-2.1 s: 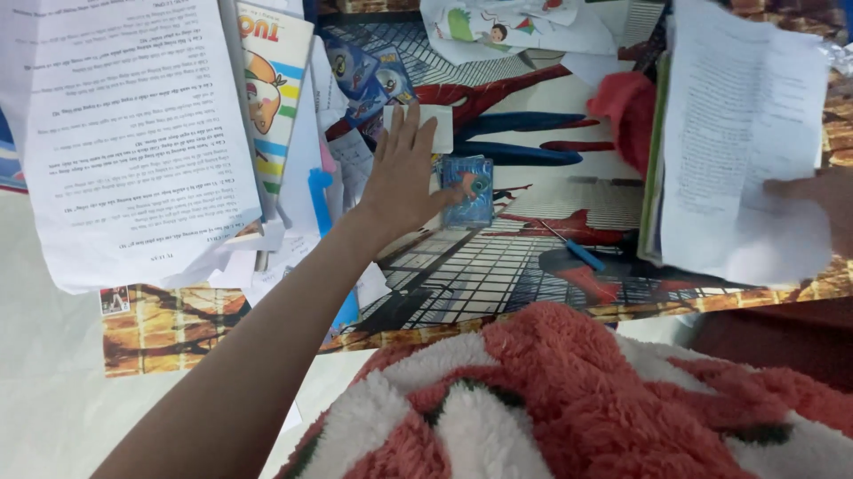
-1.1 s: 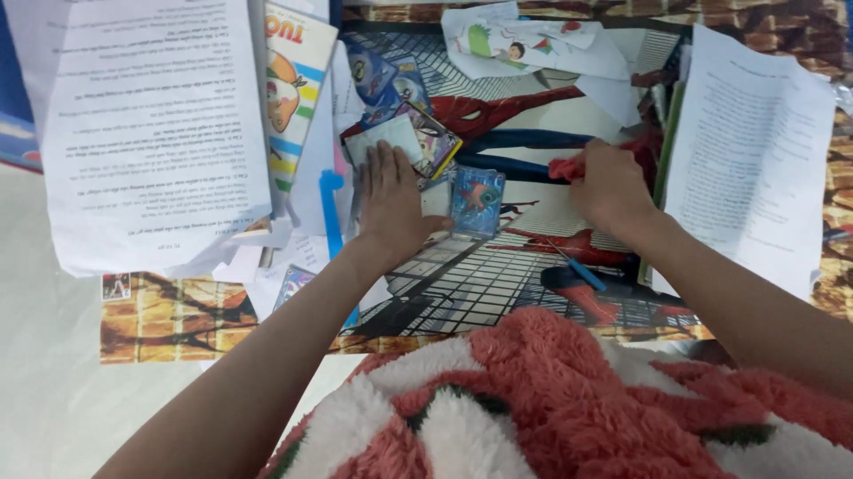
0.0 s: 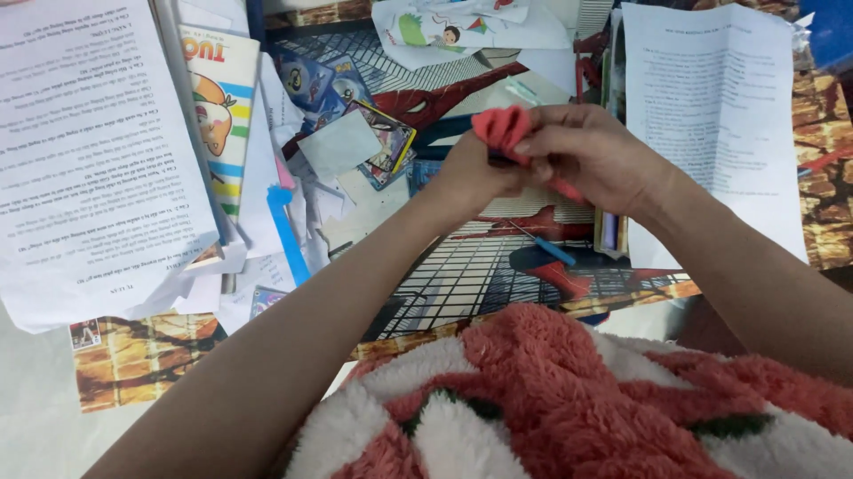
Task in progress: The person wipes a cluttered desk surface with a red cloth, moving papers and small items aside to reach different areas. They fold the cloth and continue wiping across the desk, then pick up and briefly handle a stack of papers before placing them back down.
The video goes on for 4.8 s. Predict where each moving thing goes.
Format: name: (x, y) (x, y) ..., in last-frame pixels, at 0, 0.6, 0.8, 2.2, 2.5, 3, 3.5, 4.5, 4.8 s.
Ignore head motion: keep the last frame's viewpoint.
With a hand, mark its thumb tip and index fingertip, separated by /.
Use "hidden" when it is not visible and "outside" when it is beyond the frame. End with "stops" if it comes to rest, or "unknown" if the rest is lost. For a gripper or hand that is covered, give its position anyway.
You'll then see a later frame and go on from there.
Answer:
red cloth: (509, 133) (490, 148) (509, 153) (469, 147) (451, 189) (453, 193) (453, 190) (509, 139) (487, 121)
paper with cartoon drawing: (453, 29) (453, 29) (453, 29) (453, 29) (453, 29) (465, 27) (497, 12) (557, 78) (557, 78)
white note paper: (340, 144) (340, 144) (340, 144) (344, 140) (348, 133) (365, 142) (365, 132) (366, 111) (356, 111)
left hand: (550, 177)/(543, 148) (467, 139)/(484, 131) (463, 160)/(466, 140) (401, 250)/(359, 141) (401, 195)/(359, 135) (431, 42)/(406, 14) outside (388, 171)/(344, 124) (403, 222)/(335, 145)
right hand: (520, 149)/(516, 140) (518, 108)/(500, 84) (541, 101)/(524, 92) (477, 182)/(470, 141) (463, 244)/(439, 182) (477, 236)/(445, 204) (481, 230)/(443, 201) (510, 191)/(501, 155) (516, 173)/(492, 127)

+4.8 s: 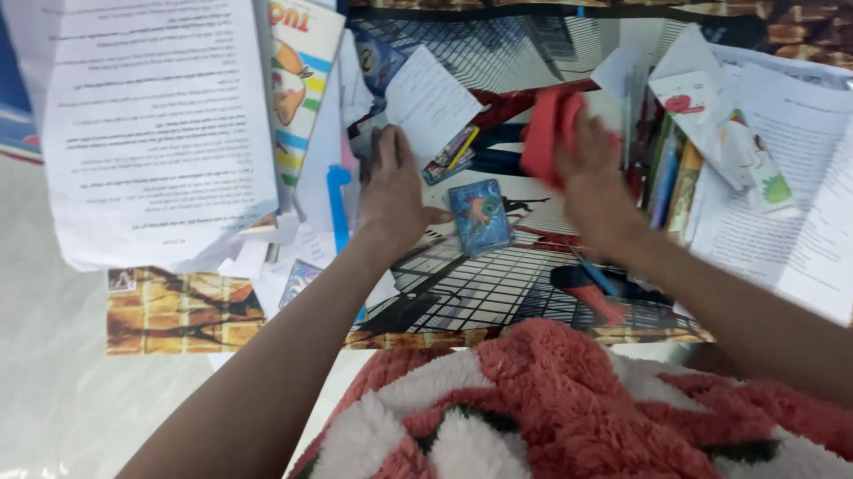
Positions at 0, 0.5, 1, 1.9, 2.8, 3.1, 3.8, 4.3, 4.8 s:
red cloth: (553, 133) (520, 105) (626, 37) (528, 44) (517, 47) (554, 62) (545, 107) (503, 31) (564, 52)
white note paper: (429, 101) (424, 101) (424, 101) (427, 98) (424, 95) (429, 96) (441, 134) (376, 78) (405, 131)
left hand: (452, 219)/(398, 131) (449, 220)/(391, 131) (451, 221)/(393, 133) (451, 219)/(394, 127) (450, 219)/(395, 131) (449, 219)/(396, 132) (402, 168)/(405, 177) (372, 113)/(356, 132) (358, 131)/(384, 118)
right hand: (572, 190)/(557, 140) (538, 162)/(508, 119) (599, 95)/(643, 33) (539, 102)/(529, 24) (537, 114)/(511, 36) (581, 111)/(558, 44) (590, 133)/(541, 80) (508, 77)/(503, 22) (579, 111)/(556, 55)

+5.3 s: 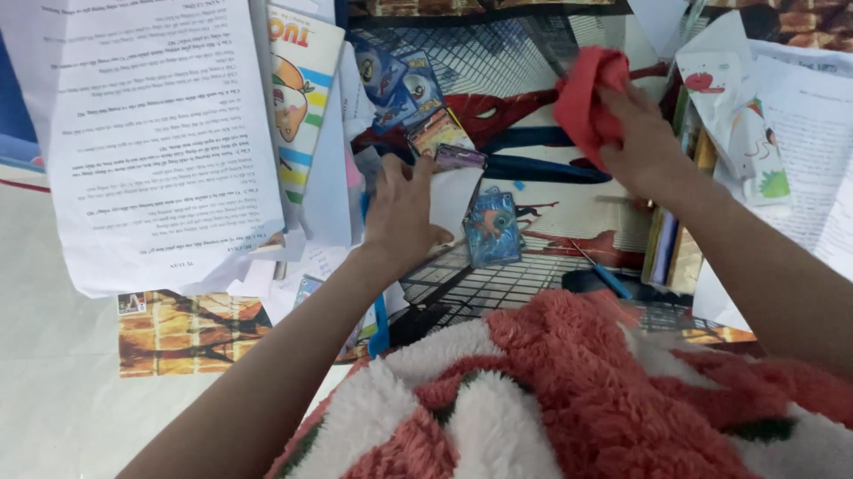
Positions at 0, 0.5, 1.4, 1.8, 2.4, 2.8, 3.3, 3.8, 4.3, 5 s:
red cloth: (590, 102) (542, 162) (557, 176) (564, 153) stops
white note paper: (450, 197) (428, 134) (452, 226) (496, 269) (470, 207) (448, 204) (449, 122) (404, 217) (460, 101) (436, 152)
stack of shiny blue cards: (493, 229) (493, 229) (493, 229) (521, 217) (488, 171) (485, 181) (463, 195) (442, 209) hidden hidden
left hand: (452, 239)/(427, 165) (447, 153)/(408, 128) (452, 218)/(453, 192) (494, 245)/(509, 209) (461, 191)/(422, 168) (453, 193)/(449, 128) (455, 109)/(447, 53) (405, 213)/(407, 171) (461, 103)/(444, 46) (451, 151)/(414, 98)
right hand: (604, 151)/(589, 92) (583, 196)/(544, 149) (600, 226)/(552, 173) (600, 196)/(560, 143) (594, 198)/(557, 143) (593, 199)/(557, 144) (598, 200)/(559, 146) (592, 201)/(557, 144) stops

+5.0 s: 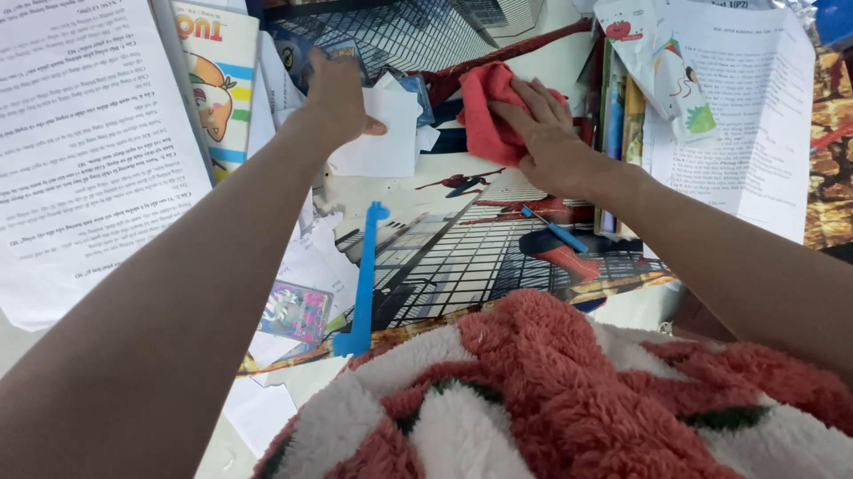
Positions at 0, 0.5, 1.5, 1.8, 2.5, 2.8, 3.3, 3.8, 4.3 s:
red cloth: (496, 112) (496, 111) (492, 110) (497, 112) (498, 113) (497, 112) (494, 110) (488, 109) (427, 147)
white note paper: (377, 133) (375, 76) (365, 73) (354, 36) (392, 51) (389, 83) (384, 130) (318, 120) (333, 110)
stack of shiny blue cards: hidden hidden hidden hidden hidden hidden (391, 73) (294, 54) hidden
bunch of loose trading cards: (340, 64) (378, 29) (345, 22) (371, 99) (397, 13) (398, 65) (391, 62) (277, 48) hidden
left hand: (391, 130)/(346, 81) (371, 65)/(335, 55) (367, 68)/(328, 57) (345, 38)/(330, 46) (372, 106)/(357, 14) (384, 142)/(382, 57) (372, 123)/(360, 97) (312, 97)/(283, 81) (330, 83)/(305, 67)
right hand: (527, 160)/(486, 104) (525, 160)/(487, 103) (523, 161)/(486, 103) (523, 163)/(487, 103) (522, 165)/(488, 102) (523, 164)/(487, 103) (520, 163)/(487, 104) (525, 142)/(498, 123) (470, 165)/(423, 148)

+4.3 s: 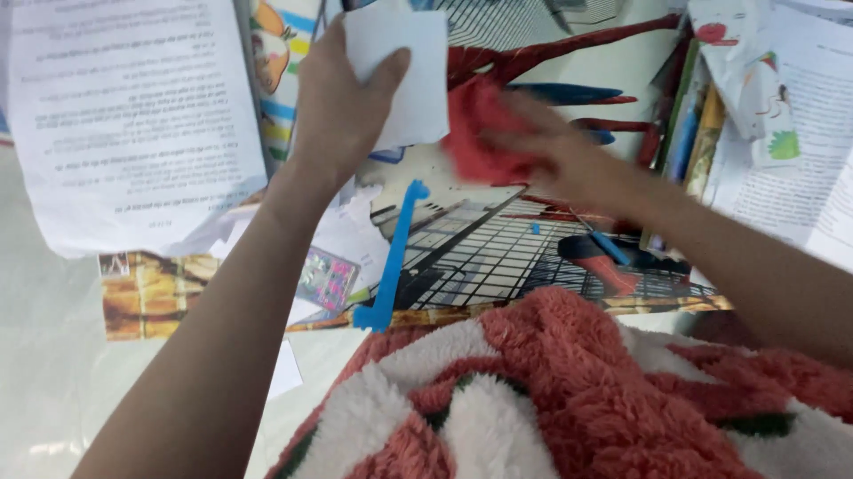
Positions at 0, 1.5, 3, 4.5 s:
red cloth: (486, 130) (546, 12) (473, 125) outside
white note paper: (400, 77) (375, 75) (587, 112) (558, 134)
stack of shiny blue cards: hidden hidden (605, 46) (569, 72)
bunch of loose trading cards: hidden hidden (603, 27) (561, 55)
left hand: (403, 46)/(377, 25) (379, 53)/(346, 35) (513, 133)/(475, 80) (439, 17)/outside
right hand: (529, 156)/(483, 131) (556, 68)/(544, 1) (586, 110)/(580, 105) (566, 133)/(559, 111)

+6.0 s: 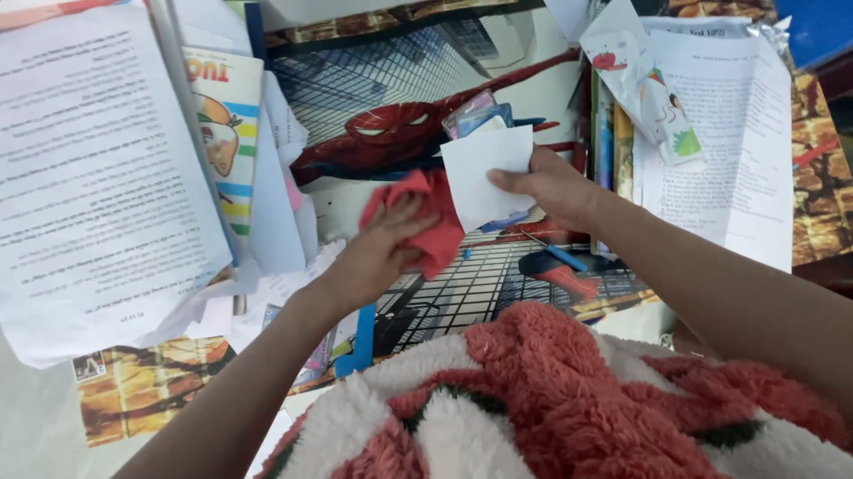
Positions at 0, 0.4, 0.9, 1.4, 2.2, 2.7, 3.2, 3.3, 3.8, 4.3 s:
red cloth: (420, 220) (332, 131) (384, 182) (377, 137) (378, 146) (396, 174) (367, 183) (361, 150) (409, 189) (384, 319)
white note paper: (486, 174) (491, 170) (490, 174) (492, 175) (513, 169) (512, 169) (510, 170) (510, 173) (508, 161) (509, 159)
stack of shiny blue cards: (482, 122) (488, 116) (485, 118) (488, 119) (515, 113) (515, 112) (514, 114) (515, 115) (511, 108) (511, 106)
bunch of loose trading cards: (469, 112) (475, 104) (473, 105) (474, 107) (505, 101) (504, 99) (505, 100) (503, 102) (501, 95) (500, 94)
blue plastic strip: (364, 326) (364, 326) (364, 326) (364, 326) (364, 326) (364, 326) (381, 327) (382, 324) (382, 324) (290, 415)
left hand: (418, 245)/(442, 213) (286, 134)/(338, 115) (360, 175)/(367, 162) (386, 141)/(337, 67) (409, 127)/(370, 87) (375, 191)/(415, 138) (374, 197)/(362, 141) (368, 147)/(339, 105) (410, 199)/(440, 164) (365, 326)/(410, 334)
right hand: (485, 173)/(488, 158) (490, 170)/(489, 159) (485, 174)/(486, 164) (495, 178)/(491, 160) (513, 173)/(503, 159) (512, 172)/(502, 155) (505, 168)/(502, 161) (506, 170)/(502, 161) (510, 162)/(506, 159) (509, 160)/(506, 157)

